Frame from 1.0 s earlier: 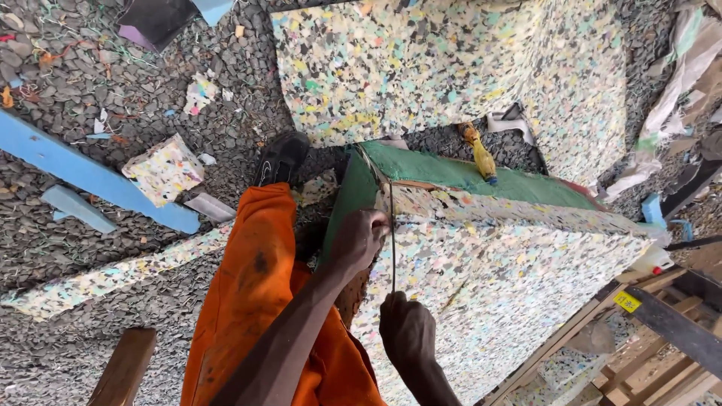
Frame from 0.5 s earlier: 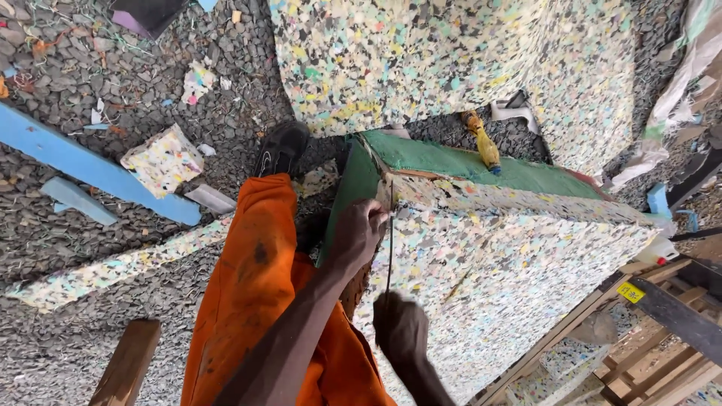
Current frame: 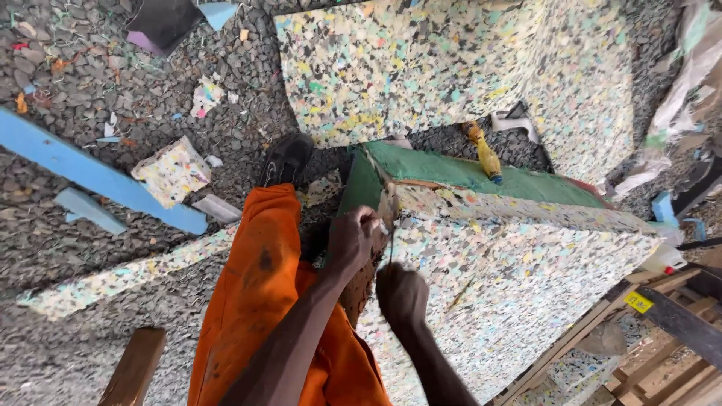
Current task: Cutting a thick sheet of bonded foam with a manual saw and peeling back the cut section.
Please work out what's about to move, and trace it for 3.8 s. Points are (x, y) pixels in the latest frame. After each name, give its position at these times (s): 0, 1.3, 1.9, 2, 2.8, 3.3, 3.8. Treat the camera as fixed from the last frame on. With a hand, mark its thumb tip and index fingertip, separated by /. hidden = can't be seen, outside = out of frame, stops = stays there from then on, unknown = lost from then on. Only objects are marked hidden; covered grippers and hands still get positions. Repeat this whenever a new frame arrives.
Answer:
thin metal saw blade: (393, 235) (472, 214) (519, 277) (516, 283) (490, 297) (478, 303) (529, 244)
left hand: (377, 220)/(376, 214) (426, 269)/(423, 265) (419, 282)/(435, 251) (420, 284)/(436, 248) (409, 273)/(428, 225) (411, 265)/(431, 227) (414, 266)/(431, 237)
right hand: (390, 274)/(385, 299) (444, 253)/(435, 270) (484, 307)/(468, 313) (481, 309)/(468, 311) (471, 341)/(456, 338) (452, 328)/(441, 327) (511, 267)/(496, 276)

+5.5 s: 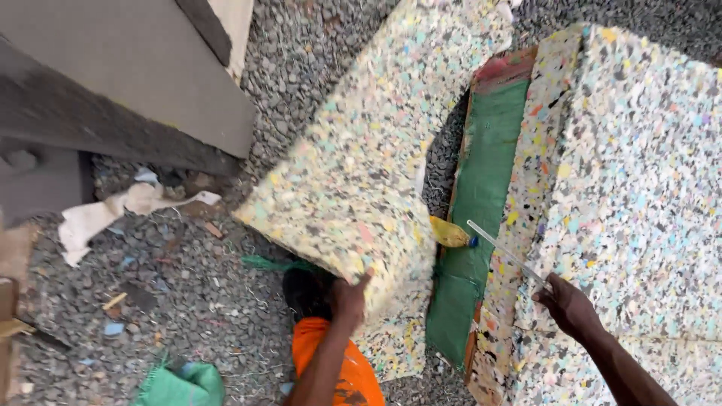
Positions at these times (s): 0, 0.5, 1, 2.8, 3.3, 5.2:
thin metal saw blade: (507, 254) (552, 265) (719, 306) outside outside hidden
speckled bonded foam offcut sheet: (361, 175) (385, 169) outside outside outside hidden
left hand: (370, 270)/(349, 283) (434, 282)/(380, 329) unknown

